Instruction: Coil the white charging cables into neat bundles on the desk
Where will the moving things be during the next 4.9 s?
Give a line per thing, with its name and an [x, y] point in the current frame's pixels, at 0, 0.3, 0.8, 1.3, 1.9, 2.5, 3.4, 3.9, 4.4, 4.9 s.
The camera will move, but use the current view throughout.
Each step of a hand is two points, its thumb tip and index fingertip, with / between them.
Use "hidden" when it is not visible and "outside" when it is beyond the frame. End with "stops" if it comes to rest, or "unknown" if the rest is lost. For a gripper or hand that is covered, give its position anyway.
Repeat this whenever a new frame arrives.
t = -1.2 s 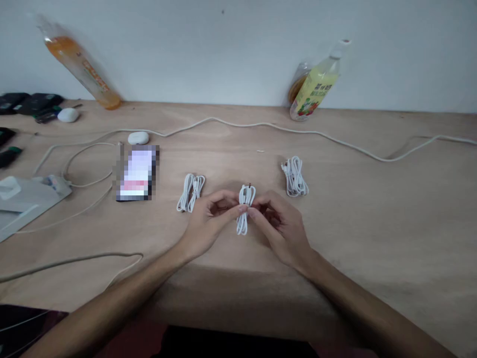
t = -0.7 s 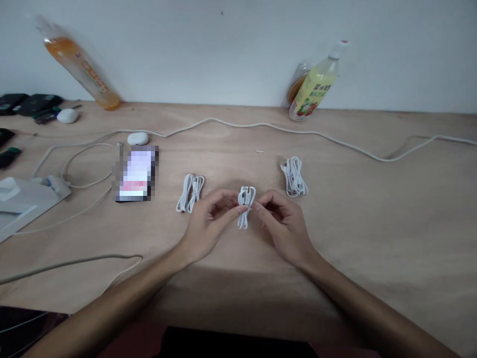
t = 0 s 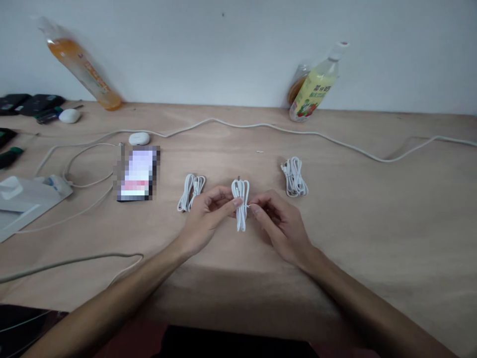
left hand: [246, 202]/[243, 200] [246, 201]/[242, 201] [249, 204]/[241, 202] [245, 199]/[245, 199] [248, 204]/[244, 203] [247, 200]/[246, 205] [250, 205]/[254, 205] [249, 205]/[254, 206] [239, 194]/[245, 218] [228, 186]/[246, 185]
right hand: [251, 207]/[250, 214] [246, 210]/[248, 213] [253, 207]/[250, 212] [260, 206]/[243, 205] [254, 205]/[249, 209] [252, 209]/[246, 210] [252, 211]/[253, 218] [248, 207]/[252, 216] [243, 213]/[242, 220] [244, 214]/[242, 221]

